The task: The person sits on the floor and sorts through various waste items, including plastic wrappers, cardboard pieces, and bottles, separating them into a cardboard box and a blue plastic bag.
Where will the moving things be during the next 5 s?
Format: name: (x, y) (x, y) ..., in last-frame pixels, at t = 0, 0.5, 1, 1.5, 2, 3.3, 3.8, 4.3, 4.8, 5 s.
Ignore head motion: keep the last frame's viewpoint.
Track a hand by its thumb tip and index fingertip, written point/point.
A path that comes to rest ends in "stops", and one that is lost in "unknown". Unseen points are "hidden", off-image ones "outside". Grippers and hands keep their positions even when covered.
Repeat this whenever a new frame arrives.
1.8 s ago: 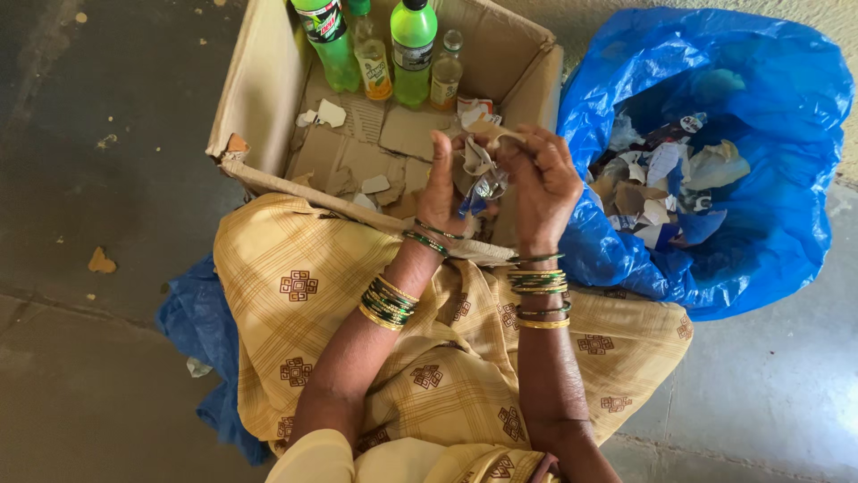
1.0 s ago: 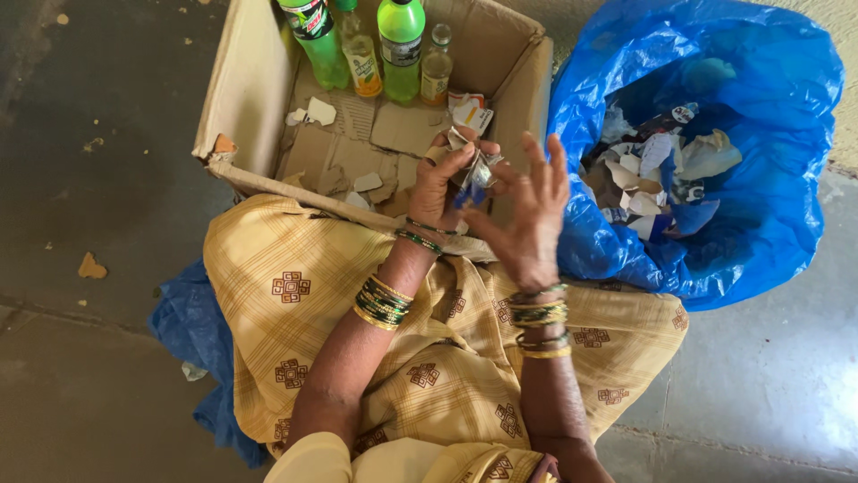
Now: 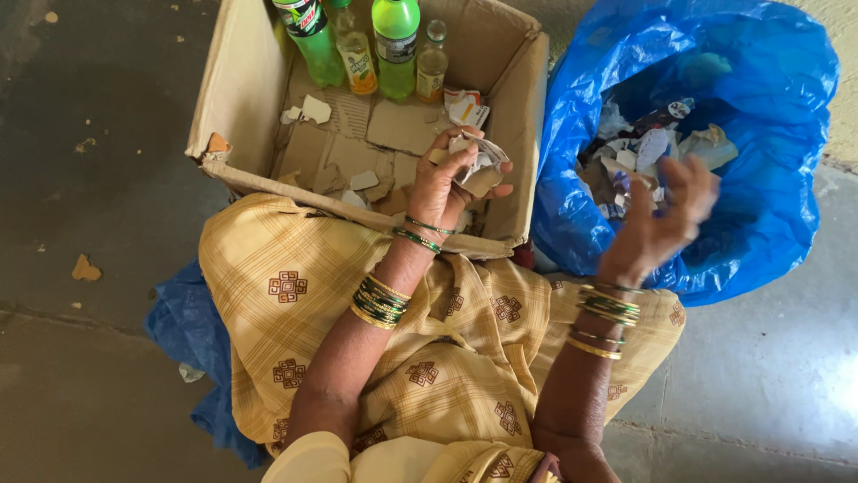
bunch of paper and wrapper scraps: (479, 164) (477, 165) (482, 173) (477, 166) (480, 169) (490, 180) (485, 184) (495, 180) stops
white printed paper scrap: hidden hidden hidden (480, 158) (483, 160) (648, 187) stops
left hand: (470, 149)/(474, 135) (472, 145)/(482, 144) (480, 157)/(490, 147) (476, 147)/(476, 141) (476, 149)/(482, 149) (479, 146)/(495, 147) (476, 147)/(492, 147) (487, 147)/(505, 144) (495, 158)/(515, 157) (490, 150)/(511, 151)
right hand: (637, 174)/(663, 162) (474, 183)/(487, 162) (497, 192)/(503, 181) (510, 194)/(508, 182) (653, 187)/(683, 175) (515, 195)/(539, 170) (554, 182)/(556, 182) (598, 180)/(605, 170) (524, 184)/(527, 181) (542, 185)/(543, 182)

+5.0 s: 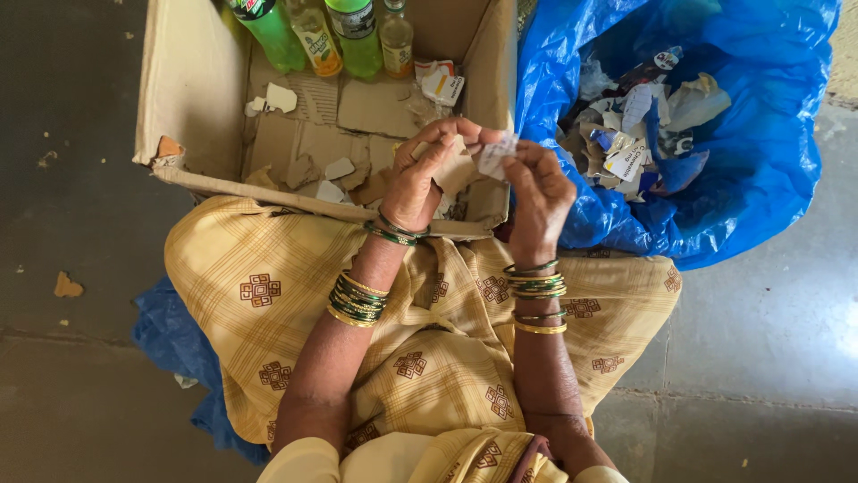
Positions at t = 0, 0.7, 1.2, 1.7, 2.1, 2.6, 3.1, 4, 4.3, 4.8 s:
left hand: (447, 133)/(473, 132) (425, 135)/(485, 126) (232, 113)/(209, 100) (267, 121)/(235, 102) (268, 119)/(242, 101) (267, 118)/(238, 101) (274, 121)/(245, 101) stops
right hand: (513, 164)/(513, 161) (470, 183)/(478, 161) (527, 142)/(535, 114) (435, 127)/(445, 91) (426, 136)/(436, 90) (408, 191)/(427, 173) (357, 219)/(347, 197) (327, 207)/(327, 205) (319, 207)/(318, 205) (380, 172)/(365, 161)

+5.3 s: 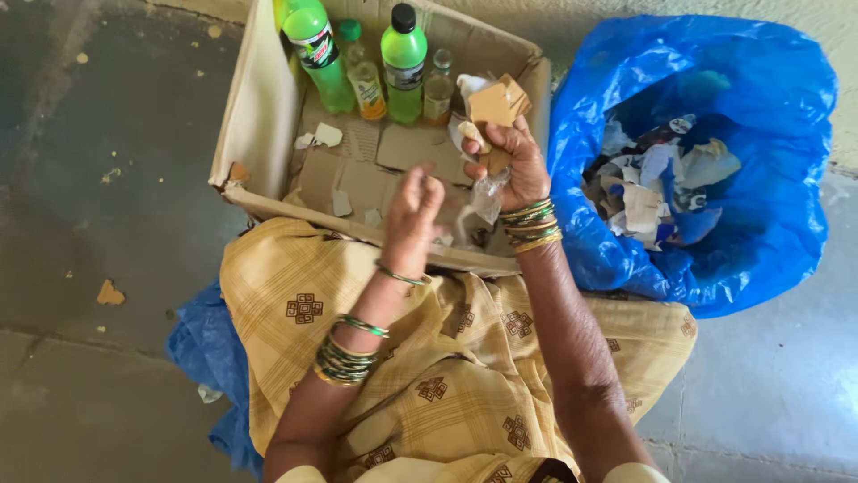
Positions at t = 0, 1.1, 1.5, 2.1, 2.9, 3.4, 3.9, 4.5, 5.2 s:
bunch of brown cardboard scraps: (492, 114) (466, 189) (477, 189) (481, 190) (484, 192) (483, 188) (483, 188) (492, 197) (495, 197)
flat grey cardboard piece: hidden hidden (517, 175) (595, 170) (640, 167) stops
clear plastic wrapper: (485, 197) (489, 212) (490, 217) (503, 207) (523, 193) (583, 185) (593, 184) stops
crumpled yellow wrapper: hidden (480, 172) (479, 172) (481, 171) (485, 176) (478, 173) (479, 173) (507, 198) (627, 211)
red and white carton scrap: hidden (446, 177) (446, 172) (447, 171) (449, 174) (444, 171) (448, 171) (495, 189) (492, 187)
left hand: (431, 185)/(435, 166) (475, 185)/(482, 175) (474, 185)/(482, 177) (479, 181)/(493, 168) (483, 183)/(499, 170) (477, 182)/(490, 172) (481, 183)/(494, 175) (512, 208)/(516, 197) (513, 207)/(515, 194)
right hand: (493, 130)/(493, 99) (527, 205)/(532, 182) (565, 187)/(566, 179) (627, 181)/(649, 168) (557, 200)/(564, 185) (625, 197)/(627, 189) (675, 203)/(719, 181) (529, 205)/(536, 200) (621, 198)/(633, 176)

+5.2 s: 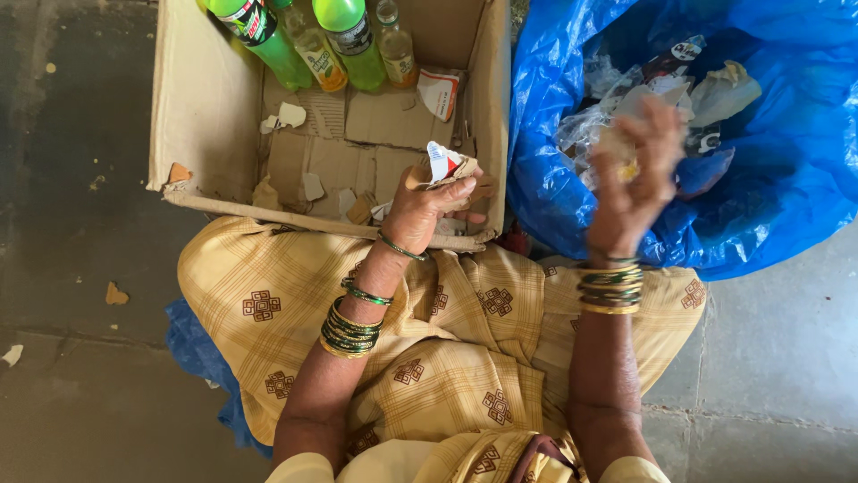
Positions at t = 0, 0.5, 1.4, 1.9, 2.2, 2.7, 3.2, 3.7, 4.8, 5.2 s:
crumpled yellow wrapper: (622, 164) (614, 183) stops
red and white carton scrap: (444, 161) (460, 170) (606, 119) hidden hidden hidden hidden hidden hidden hidden
left hand: (468, 182)/(474, 165) (468, 194)/(473, 172) (461, 176)/(470, 175) (422, 158)/(468, 147) (429, 185)/(468, 146) (324, 149)/(324, 131) (288, 207)/(291, 198) (344, 243)/(353, 226) (365, 245)/(423, 214) (374, 243)/(427, 216)
right hand: (602, 152)/(611, 124) (488, 180)/(489, 168) (623, 135)/(635, 123) (514, 173)/(524, 145) (478, 201)/(489, 191) (519, 200)/(519, 183) (455, 259)/(451, 246) (459, 258)/(457, 243) stops

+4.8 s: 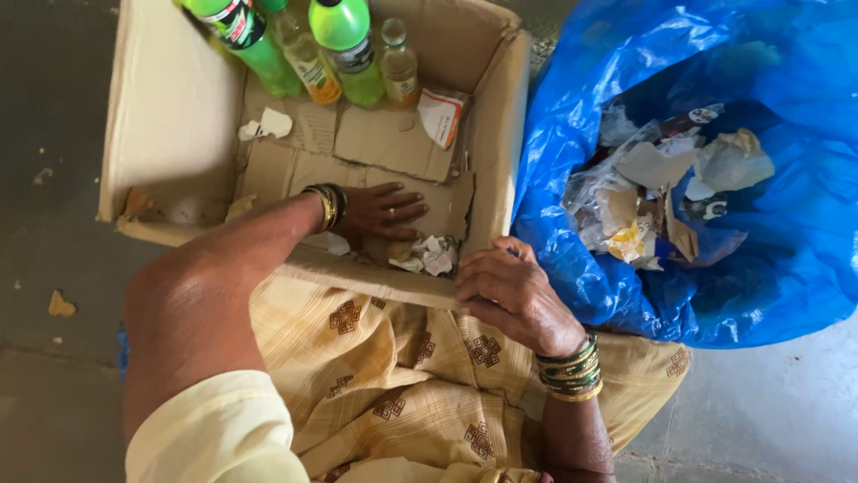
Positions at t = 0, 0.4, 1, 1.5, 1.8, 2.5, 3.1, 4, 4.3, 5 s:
bunch of small white paper scraps: (426, 255) (426, 255) (437, 258) (447, 252) (448, 234) (450, 168) (472, 216) (476, 182) (481, 183) (486, 198)
left hand: (353, 260)/(419, 234) (362, 257)/(422, 235) (415, 271)/(461, 232) (431, 278)/(453, 266) (427, 273)/(439, 265) (468, 168)/(468, 161) (495, 216)/(499, 206) (488, 158)/(490, 149) (493, 163)/(495, 160) (496, 179)/(506, 170)
right hand: (464, 310)/(465, 297) (466, 309)/(467, 296) (465, 315)/(468, 296) (467, 316)/(465, 296) (465, 317)/(463, 297) (523, 276)/(519, 249) (525, 214)/(521, 183) (479, 229)/(492, 208) (482, 219)/(490, 203) (505, 210)/(503, 194)

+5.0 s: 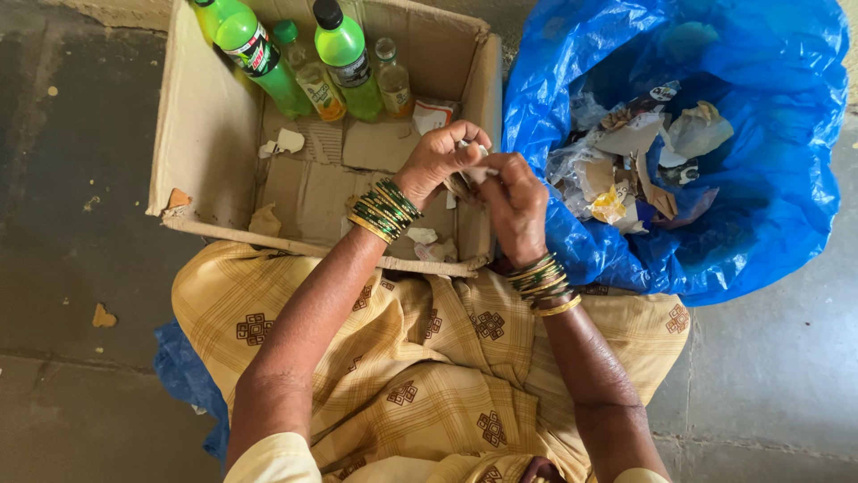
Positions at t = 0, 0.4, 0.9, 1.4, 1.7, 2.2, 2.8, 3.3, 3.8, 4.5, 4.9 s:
left hand: (473, 147)/(484, 147) (476, 154)/(485, 143) (482, 166)/(499, 129) (469, 129)/(488, 124) (466, 129)/(490, 127) (479, 140)/(499, 142) (457, 115)/(476, 120) (477, 132)/(490, 137) (414, 105)/(422, 106) (452, 148)/(450, 123) (431, 124)/(431, 117)
right hand: (484, 175)/(481, 161) (552, 149)/(537, 145) (515, 161)/(522, 150) (612, 132)/(628, 129) (500, 178)/(512, 159) (479, 180)/(480, 165) (645, 131)/(709, 106) (483, 182)/(490, 169) (629, 154)/(640, 126) (478, 195)/(500, 151) (480, 194)/(502, 154)

